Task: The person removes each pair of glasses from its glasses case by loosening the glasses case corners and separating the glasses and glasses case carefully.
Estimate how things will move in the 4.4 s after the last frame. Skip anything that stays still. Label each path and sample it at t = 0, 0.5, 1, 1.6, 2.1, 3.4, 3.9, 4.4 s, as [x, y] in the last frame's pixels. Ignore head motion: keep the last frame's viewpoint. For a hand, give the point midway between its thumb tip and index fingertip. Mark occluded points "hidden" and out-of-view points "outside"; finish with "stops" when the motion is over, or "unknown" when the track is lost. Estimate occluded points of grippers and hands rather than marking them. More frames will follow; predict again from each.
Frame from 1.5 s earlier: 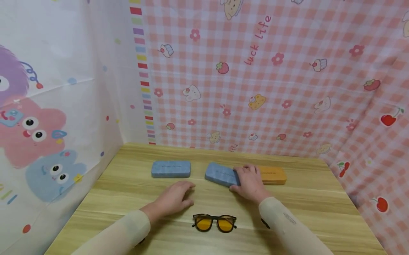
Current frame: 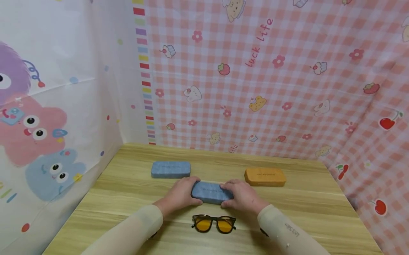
right hand: [219, 192] [219, 190] [219, 188] [220, 180] [222, 178] [214, 191] stops

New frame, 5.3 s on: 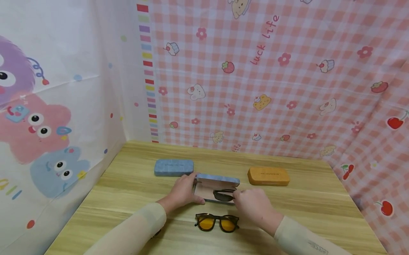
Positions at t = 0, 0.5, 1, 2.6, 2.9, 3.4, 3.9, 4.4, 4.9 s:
blue glasses case: [217, 188] [217, 189] [218, 189] [217, 188] [217, 189] [216, 190] [214, 190] [217, 168] [217, 167]
black sunglasses: [233, 196] [255, 205] [263, 223] [216, 243] stops
right hand: [235, 197] [256, 206] [261, 219] [213, 206] [217, 172] [214, 184] [214, 190] [217, 166] [251, 167]

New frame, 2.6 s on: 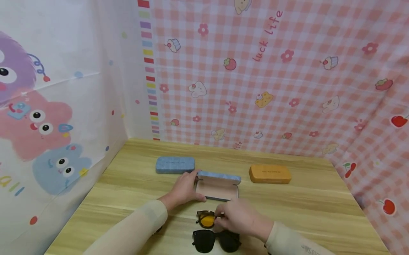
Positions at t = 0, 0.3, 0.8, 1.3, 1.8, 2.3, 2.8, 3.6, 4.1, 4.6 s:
blue glasses case: [218, 186] [218, 186] [217, 188] [215, 188] [219, 166] stops
orange glasses case: [270, 174] [270, 174] [270, 174] [270, 174] [270, 174] [267, 174] [251, 184] [221, 188] [221, 188] [237, 183]
left hand: [203, 181] [203, 181] [204, 181] [204, 183] [202, 182] [202, 183] [205, 184] [210, 190] [210, 190] [212, 187]
right hand: [214, 204] [219, 170] [216, 181] [215, 187] [218, 163] [252, 165] [250, 181] [223, 187] [225, 183] [242, 178]

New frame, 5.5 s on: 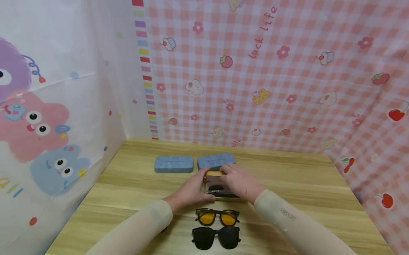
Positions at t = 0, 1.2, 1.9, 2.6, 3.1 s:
clear-framed dark sunglasses: [222, 191] [264, 221] [260, 228] stops
right hand: [221, 178] [263, 212] [244, 186] [222, 187] unknown

